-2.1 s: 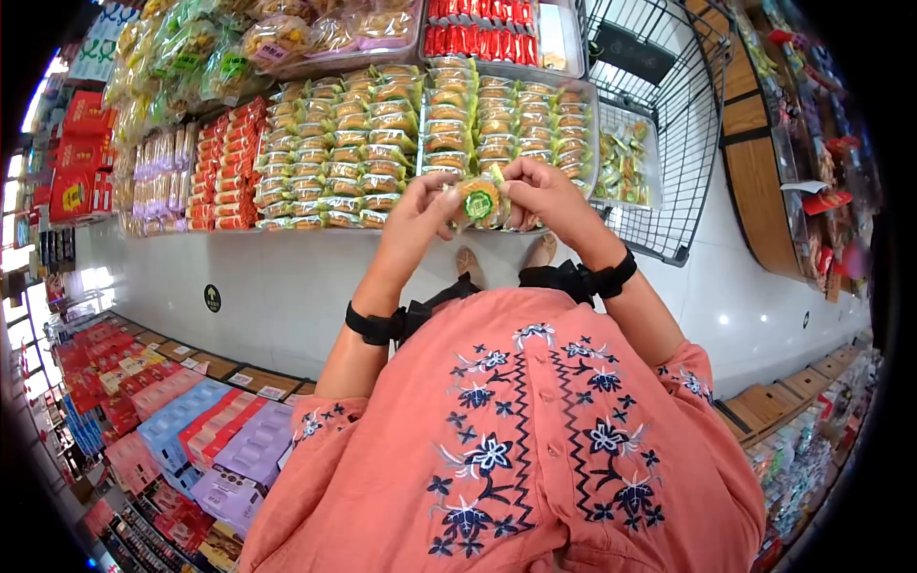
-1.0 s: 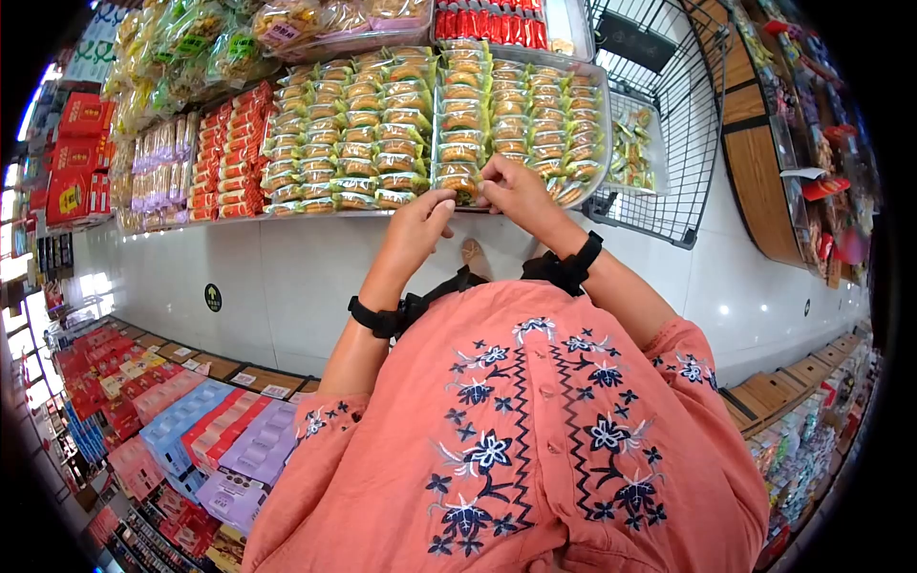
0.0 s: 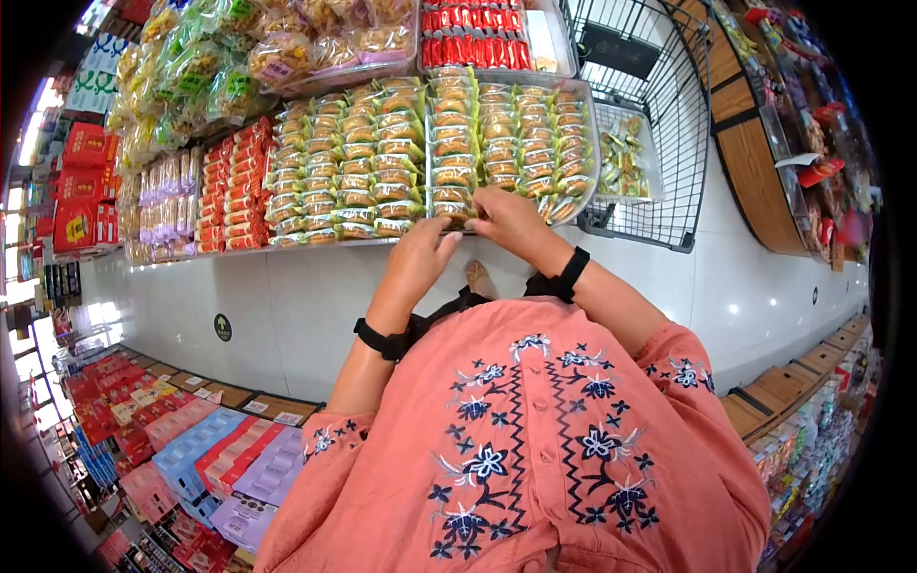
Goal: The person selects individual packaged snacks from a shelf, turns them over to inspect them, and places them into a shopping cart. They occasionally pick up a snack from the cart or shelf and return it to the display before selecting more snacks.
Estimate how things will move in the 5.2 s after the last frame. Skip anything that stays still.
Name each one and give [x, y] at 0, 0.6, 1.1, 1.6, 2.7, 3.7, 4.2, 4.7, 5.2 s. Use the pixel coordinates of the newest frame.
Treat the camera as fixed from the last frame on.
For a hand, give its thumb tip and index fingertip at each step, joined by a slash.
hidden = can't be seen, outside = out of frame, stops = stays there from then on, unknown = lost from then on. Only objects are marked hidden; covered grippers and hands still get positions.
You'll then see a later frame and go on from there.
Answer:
round pastry in green and clear wrapper: hidden hidden hidden hidden [583, 189] [646, 139] [568, 157] [516, 184] [480, 207]
left hand: [456, 235]/[446, 221] [456, 223]/[449, 214] [471, 231]/[464, 231] [593, 189]/[585, 194] [617, 175]/[610, 179] [631, 143]/[612, 123] [561, 176]/[557, 151] [487, 187]/[487, 175] [429, 216]/[431, 216]
right hand: [473, 223]/[480, 210] [472, 216]/[477, 199] [516, 197]/[528, 194] [633, 155]/[629, 153] [595, 195]/[592, 199] [667, 145]/[648, 143] [598, 142]/[575, 171] [537, 188]/[522, 181] [502, 216]/[492, 194]

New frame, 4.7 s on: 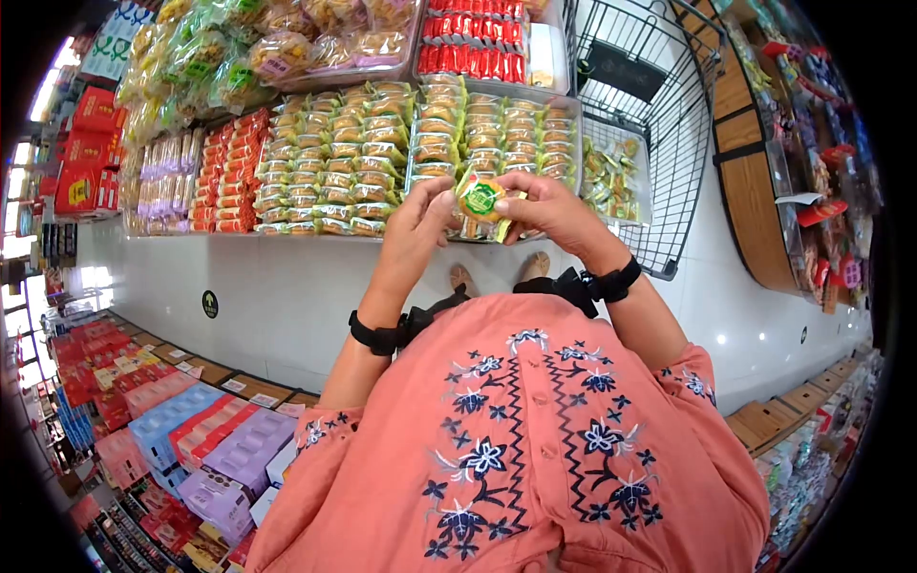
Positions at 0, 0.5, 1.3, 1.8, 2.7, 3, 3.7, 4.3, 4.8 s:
round pastry in green and clear wrapper: [481, 198] [447, 216] [427, 224] [420, 225] [424, 230] [424, 230] [424, 230] [424, 230] hidden
left hand: [451, 199]/[455, 186] [398, 220]/[402, 220] [406, 226]/[406, 217] [418, 239]/[414, 218] [415, 250]/[416, 224] [396, 253]/[394, 229] [375, 244]/[373, 220] [377, 239]/[373, 212] [436, 207]/[430, 172]
right hand: [499, 203]/[489, 194] [467, 226]/[461, 204] [446, 235]/[441, 219] [433, 237]/[432, 219] [445, 235]/[442, 224] [443, 240]/[449, 227] [461, 219]/[469, 214] [458, 204]/[458, 175] [455, 199]/[455, 178]

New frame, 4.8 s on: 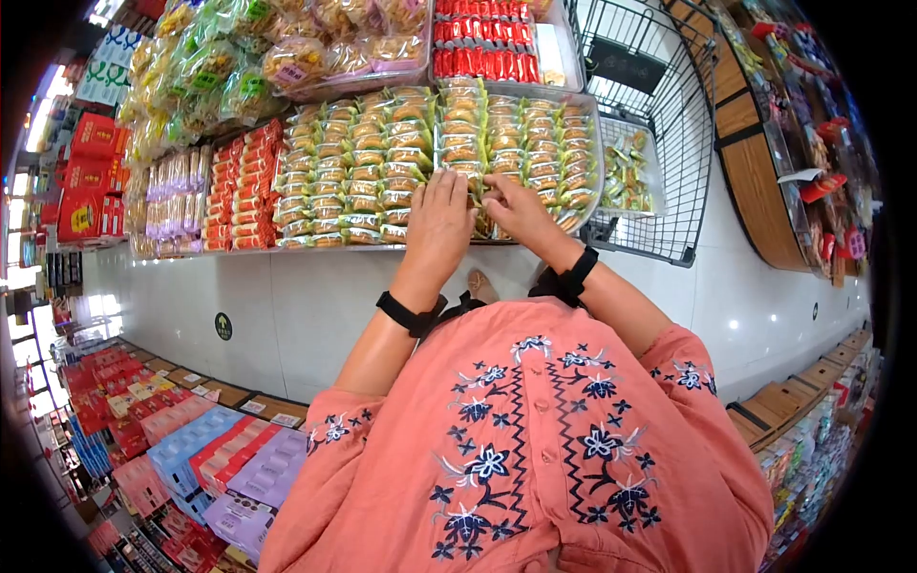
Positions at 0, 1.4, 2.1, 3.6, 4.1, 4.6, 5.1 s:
round pastry in green and clear wrapper: hidden hidden hidden [637, 136] [636, 135] [642, 135] [670, 112]
left hand: [471, 210]/[463, 174] [483, 195]/[467, 155] [484, 191]/[468, 157] [629, 159]/[617, 149] [639, 155]/[628, 147] [642, 157]/[632, 149] [638, 115]/[628, 110]
right hand: [488, 200]/[485, 179] [500, 193]/[495, 164] [497, 184]/[485, 166] [639, 139]/[643, 129] [642, 142]/[644, 131] [647, 136]/[649, 136] [683, 106]/[674, 117]

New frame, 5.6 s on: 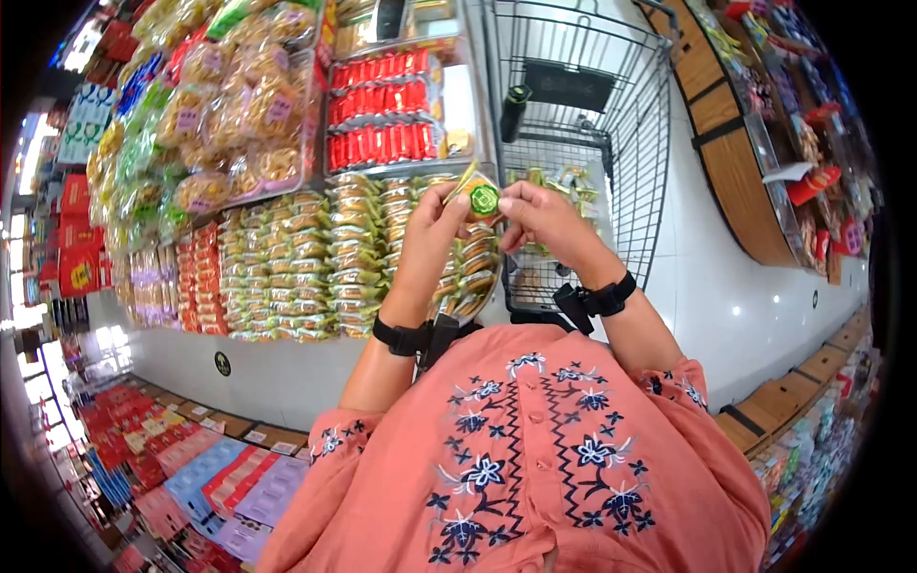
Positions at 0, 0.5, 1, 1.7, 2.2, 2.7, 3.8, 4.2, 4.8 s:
round pastry in green and clear wrapper: [481, 199] [442, 224] [427, 212] [391, 174] stops
left hand: [464, 198]/[467, 190] [422, 207]/[427, 203] [411, 217]/[406, 195] [337, 250]/[329, 233] [343, 251]/[336, 233] [347, 255]/[339, 237] [470, 246]/[467, 234] [504, 235]/[501, 229] [520, 230]/[515, 226]
right hand: [504, 200]/[498, 208] [445, 211]/[443, 204] [434, 218]/[437, 203] [402, 180]/[408, 163] [398, 182]/[399, 162] [397, 181]/[399, 158] [570, 175]/[569, 173] [581, 189]/[577, 189] [568, 189]/[564, 189]

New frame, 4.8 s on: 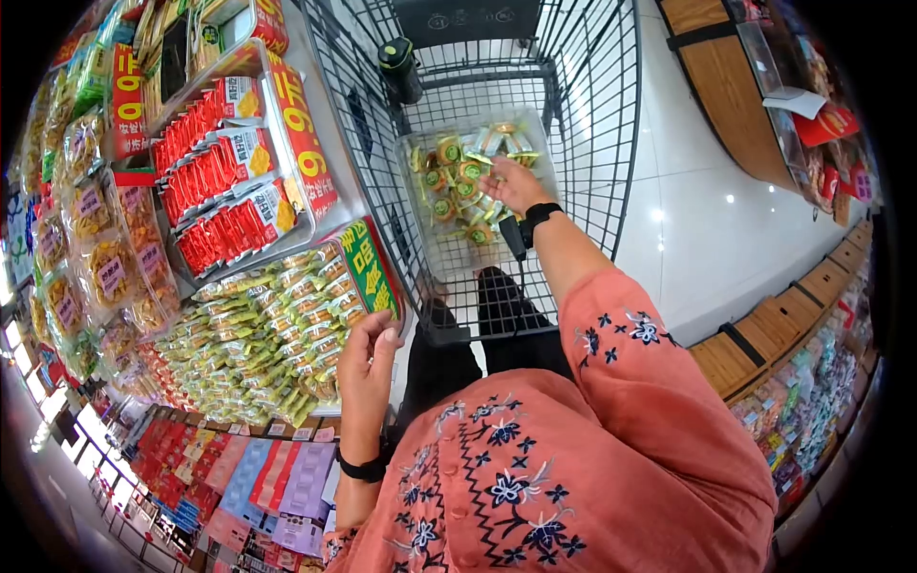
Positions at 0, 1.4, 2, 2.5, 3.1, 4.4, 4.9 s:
round pastry in green and clear wrapper: [489, 182] [289, 414] [260, 419] [263, 413] [241, 335] [237, 326] [240, 328]
left hand: [389, 332]/[388, 317] [291, 401]/[298, 373] [268, 413]/[270, 388] [274, 397]/[259, 380] [244, 396]/[224, 377] [250, 394]/[236, 376] [262, 396]/[248, 375]
right hand: [493, 163]/[491, 159] [331, 386]/[326, 346] [278, 405]/[282, 380] [282, 399]/[272, 372] [261, 319]/[270, 309] [251, 308]/[264, 298] [259, 311]/[265, 289]

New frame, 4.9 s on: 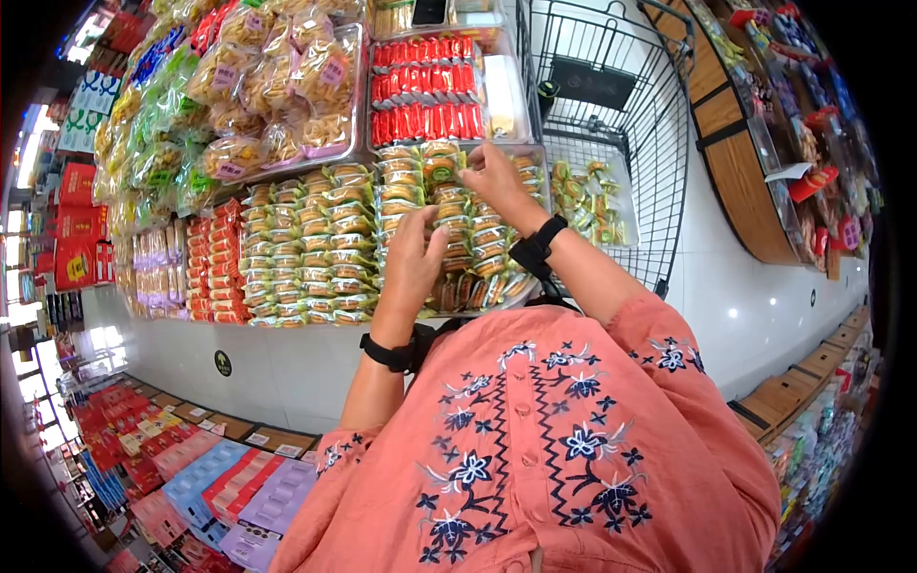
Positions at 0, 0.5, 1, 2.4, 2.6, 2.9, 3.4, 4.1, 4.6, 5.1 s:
round pastry in green and clear wrapper: hidden hidden hidden hidden hidden [610, 197] [606, 201] [628, 192] [610, 181] [556, 225]
left hand: [444, 230]/[435, 209] [468, 199]/[447, 179] [498, 217]/[486, 199] [590, 220]/[581, 211] [592, 219]/[583, 211] [593, 221]/[584, 214] [602, 225]/[593, 217] [605, 225]/[599, 216] [590, 195]/[583, 189] [555, 225]/[550, 210]
right hand: [461, 172]/[474, 159] [500, 185]/[502, 174] [561, 176]/[556, 171] [614, 207]/[613, 206] [613, 204]/[613, 203] [608, 200]/[612, 197] [606, 206]/[615, 200] [638, 199]/[636, 202] [633, 194]/[622, 190] [585, 215]/[575, 218]

